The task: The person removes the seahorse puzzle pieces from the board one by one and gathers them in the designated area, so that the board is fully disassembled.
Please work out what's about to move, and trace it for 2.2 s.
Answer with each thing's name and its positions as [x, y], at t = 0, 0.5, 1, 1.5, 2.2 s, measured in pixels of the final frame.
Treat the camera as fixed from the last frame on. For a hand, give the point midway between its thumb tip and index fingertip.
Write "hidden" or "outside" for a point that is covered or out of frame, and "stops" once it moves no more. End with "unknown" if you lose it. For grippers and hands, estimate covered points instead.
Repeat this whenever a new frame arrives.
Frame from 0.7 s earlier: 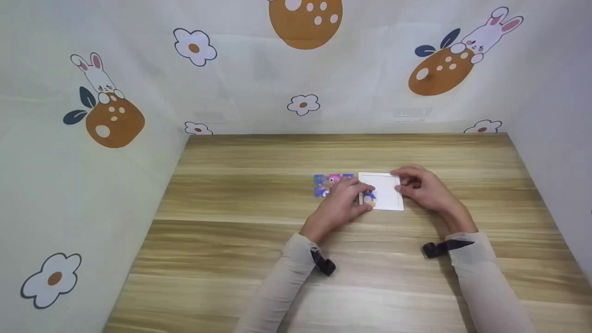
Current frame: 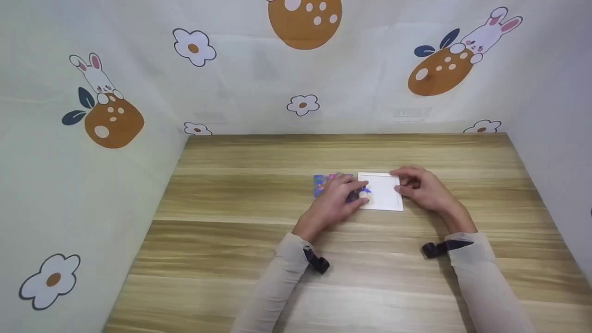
blue and cream puzzle piece: [364, 194] [338, 189] [319, 194] [318, 203] [318, 203]
left hand: [364, 194] [335, 186] [318, 197] [317, 207] [317, 207]

